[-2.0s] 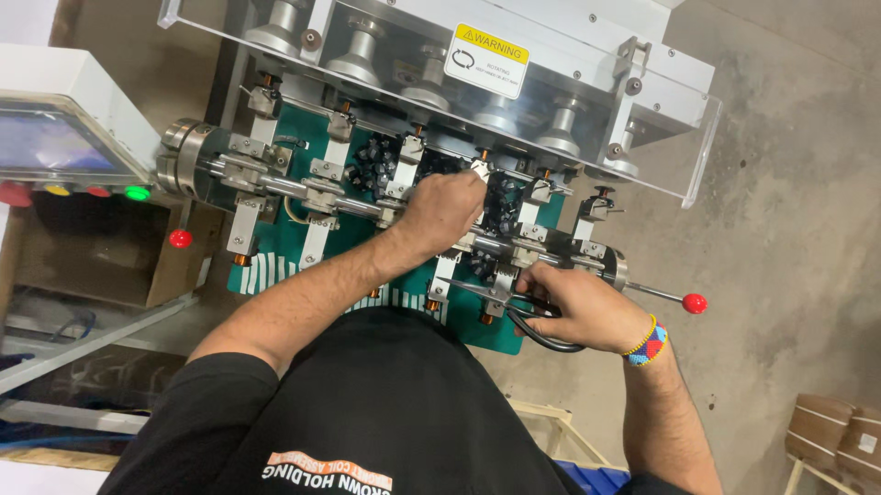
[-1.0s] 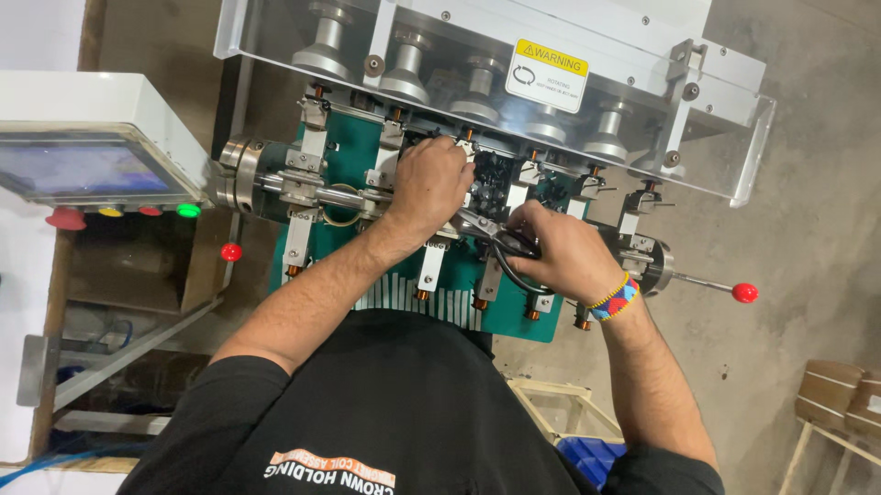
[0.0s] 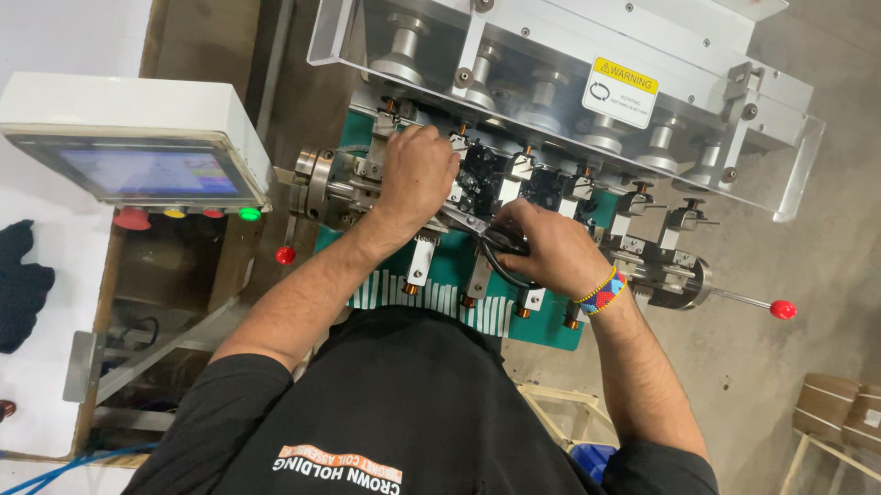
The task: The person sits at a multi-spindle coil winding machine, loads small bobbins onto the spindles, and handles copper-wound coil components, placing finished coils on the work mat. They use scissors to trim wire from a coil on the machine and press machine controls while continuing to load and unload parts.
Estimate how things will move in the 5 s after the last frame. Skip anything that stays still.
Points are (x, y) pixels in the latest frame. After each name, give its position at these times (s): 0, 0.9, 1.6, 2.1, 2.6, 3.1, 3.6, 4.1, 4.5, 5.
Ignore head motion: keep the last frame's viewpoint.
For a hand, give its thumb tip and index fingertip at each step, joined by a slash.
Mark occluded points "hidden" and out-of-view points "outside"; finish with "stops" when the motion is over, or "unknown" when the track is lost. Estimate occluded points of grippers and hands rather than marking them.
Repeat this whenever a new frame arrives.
black-handled scissors: (489, 237) (490, 261) (419, 189) (479, 349) hidden hidden hidden hidden hidden hidden
copper coil on black bobbin: (621, 335) (621, 335) (621, 335) (621, 335) (621, 335) (618, 339) (615, 342) (586, 349) (505, 404) (508, 404)
left hand: (458, 157)/(447, 159) (457, 167)/(447, 168) (395, 146)/(383, 142) (365, 144)/(356, 138) (527, 280)/(531, 263) (649, 330)/(647, 322) (566, 343)/(564, 341) (535, 380)/(545, 369) (472, 380)/(493, 369) (471, 370)/(487, 354)
right hand: (502, 259)/(504, 218) (505, 293)/(506, 244) (424, 218)/(435, 169) (488, 367)/(490, 341) (560, 256)/(571, 248) (528, 354)/(530, 340) (604, 322)/(580, 312) (567, 319)/(546, 326) (483, 359)/(468, 383) (480, 397)/(477, 391)

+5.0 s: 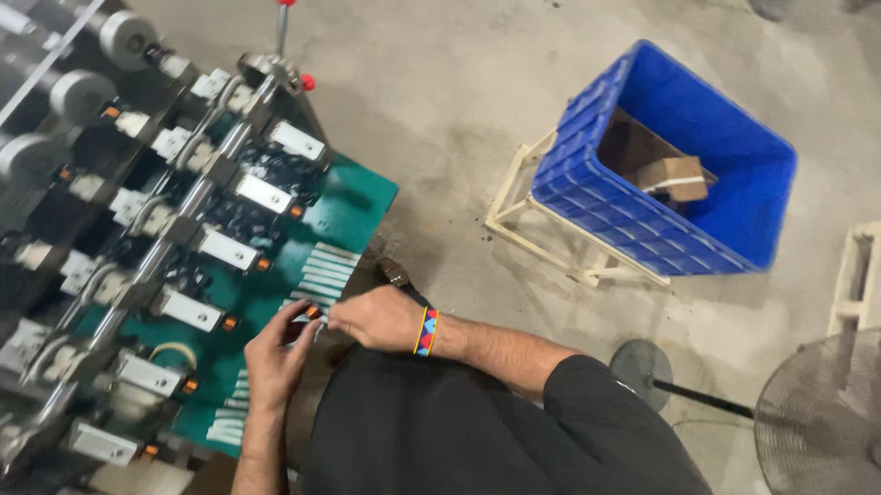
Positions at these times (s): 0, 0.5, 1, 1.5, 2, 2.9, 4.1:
copper coil on black bobbin: (312, 313) (295, 266) (313, 293) (307, 286) (304, 288) (304, 327) (337, 209)
white tape strip: (337, 252) (337, 252) (337, 240) (356, 281) (337, 287) (317, 324) (338, 211)
left hand: (315, 324)/(304, 302) (307, 276)/(293, 269) (327, 296)/(308, 297) (326, 289)/(293, 284) (313, 294)/(289, 280) (308, 337)/(296, 313) (284, 190)/(263, 188)
right hand: (340, 323)/(340, 322) (322, 290)/(334, 306) (328, 242)/(313, 227) (331, 274)/(323, 272) (330, 283)/(320, 276) (313, 309)/(302, 301) (338, 216)/(326, 208)

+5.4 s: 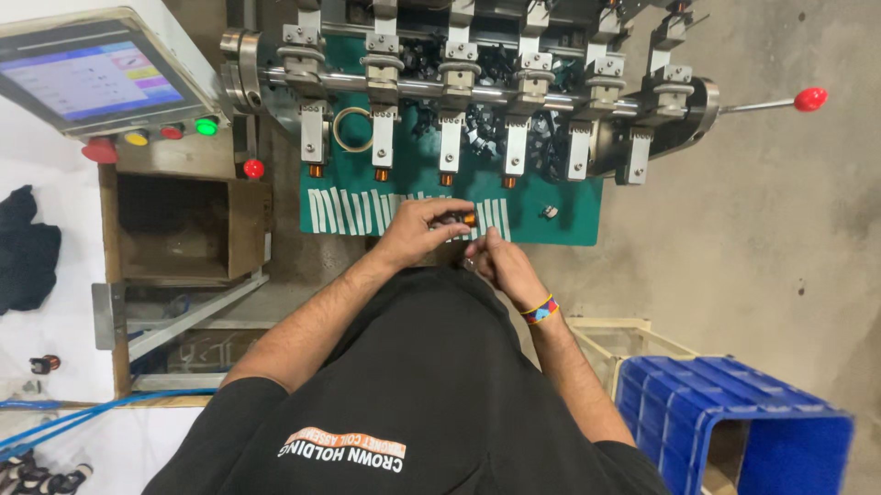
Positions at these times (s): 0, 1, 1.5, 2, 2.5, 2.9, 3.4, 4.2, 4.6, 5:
copper coil on black bobbin: (467, 219) (488, 204) (485, 234) (495, 227) (494, 234) (463, 225) (475, 247) (511, 245) (559, 222) (563, 214)
white tape strip: (505, 219) (505, 219) (505, 219) (510, 245) (495, 258) (473, 235) (471, 248) (506, 243) (558, 221) hidden
left hand: (466, 233)/(474, 205) (489, 216)/(479, 197) (488, 247)/(472, 224) (495, 241)/(486, 210) (487, 247)/(498, 221) (462, 230)/(467, 214) (463, 245)/(480, 227) (506, 243)/(500, 209) (510, 164)/(498, 146) (517, 207)/(519, 200)
right hand: (489, 232)/(472, 255) (484, 244)/(477, 238) (501, 202)/(502, 188) (508, 234)/(508, 230) (498, 230)/(501, 215) (486, 257)/(485, 256) (490, 238)/(498, 227) (515, 256)/(515, 234) (553, 220)/(559, 208) (529, 225)/(529, 210)

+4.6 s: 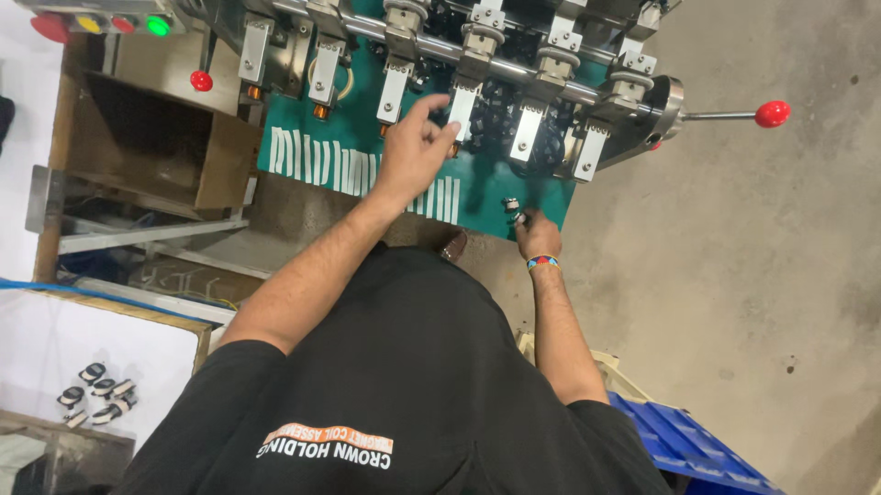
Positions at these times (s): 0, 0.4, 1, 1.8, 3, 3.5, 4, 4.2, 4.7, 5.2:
copper coil on black bobbin: (453, 148) (453, 148) (411, 199) (405, 202) (408, 198) (430, 197) (410, 202) (403, 200) (413, 199) (453, 217)
white tape strip: (456, 201) (456, 201) (456, 201) (456, 201) (455, 197) (430, 212) (406, 199) (397, 193) (408, 198) (448, 216)
left hand: (455, 132)/(449, 112) (466, 186)/(471, 180) (399, 219)/(412, 196) (396, 209)/(412, 190) (414, 214)/(405, 185) (420, 201)/(429, 175) (393, 197)/(411, 196) (393, 200)/(411, 193) (403, 210)/(426, 159) (433, 194)/(427, 175)
right hand: (514, 216)/(524, 206) (477, 209)/(482, 194) (437, 190)/(426, 220) (430, 193)/(431, 194) (447, 194)/(448, 191) (435, 207)/(442, 190) (418, 204)/(420, 198) (420, 198)/(432, 188) (422, 197)/(426, 190) (450, 225)/(459, 212)

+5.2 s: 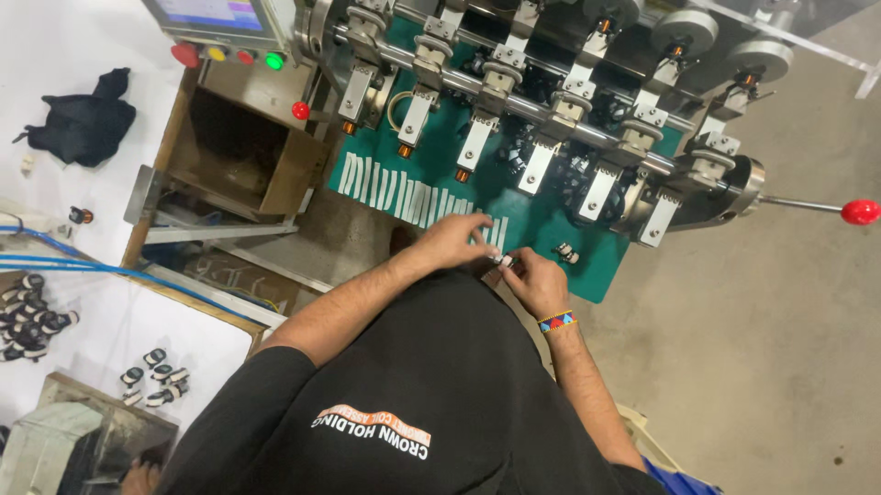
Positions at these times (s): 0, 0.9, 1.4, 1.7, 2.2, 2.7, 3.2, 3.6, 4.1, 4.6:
copper coil on black bobbin: (507, 260) (552, 228) stops
copper coil on black bobbin: (463, 175) (463, 175) (441, 232) (439, 201) (473, 214) (514, 260) (510, 226) (461, 227) (461, 223) (456, 215)
white tape strip: (502, 231) (502, 231) (502, 231) (502, 231) (502, 231) (502, 231) (502, 231) (502, 231) (463, 253) (467, 238)
left hand: (494, 238)/(490, 219) (456, 217)/(468, 211) (430, 243)/(450, 227) (447, 222)/(459, 203) (467, 226)/(477, 207) (498, 264)/(513, 229) (498, 234)/(495, 220) (460, 242)/(453, 217) (456, 241)/(471, 206) (454, 230)/(466, 212)
right hand: (505, 268)/(514, 256) (481, 220)/(479, 206) (470, 227)/(456, 253) (468, 237)/(447, 254) (490, 239)/(479, 250) (535, 237)/(531, 239) (479, 264)/(472, 280) (502, 222)/(507, 211) (464, 238)/(470, 221) (467, 260)/(463, 259)

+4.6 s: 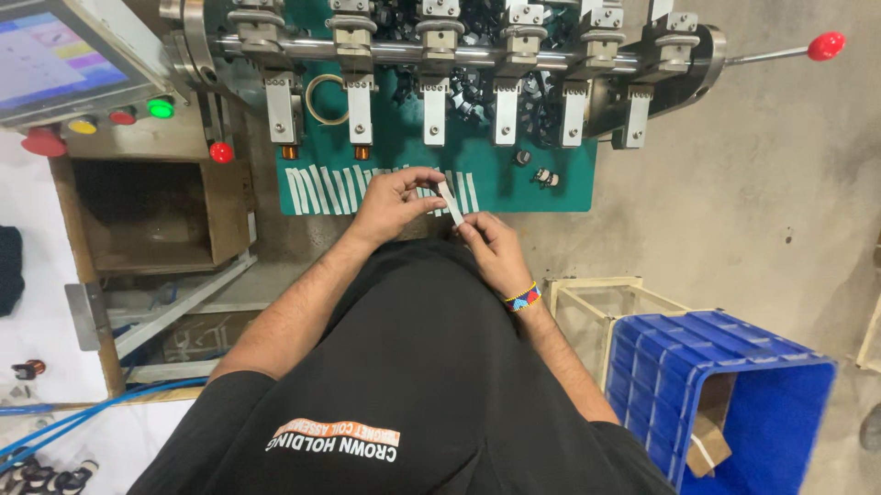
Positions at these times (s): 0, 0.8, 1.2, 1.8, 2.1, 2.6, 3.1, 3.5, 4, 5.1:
copper coil on black bobbin: (438, 190) (484, 199) (491, 217) (520, 176) stops
copper coil on black bobbin: (362, 153) (362, 153) (362, 153) (362, 153) (362, 153) (393, 218) (435, 183) (485, 172) (435, 193) (457, 194)
white tape strip: (450, 203) (479, 198) (486, 216) hidden hidden hidden hidden hidden hidden hidden
white tape strip: (471, 191) (471, 191) (471, 191) (471, 191) (471, 191) (471, 191) (471, 191) (471, 191) (471, 191) (444, 203)
left hand: (438, 203)/(440, 179) (470, 208)/(480, 166) (465, 221)/(461, 188) (412, 158)/(413, 151) (382, 195)/(385, 186) (389, 229)/(398, 202) (431, 197)/(432, 172) (477, 183)/(473, 159) (437, 202)/(415, 183) (442, 204)/(447, 180)
right hand: (464, 227)/(459, 228) (488, 216)/(491, 189) (489, 222)/(490, 204) (464, 219)/(462, 202) (380, 163)/(372, 156) (410, 193)/(417, 230) (460, 219)/(459, 218) (481, 206)/(473, 222) (470, 188)/(472, 167) (450, 228)/(445, 227)

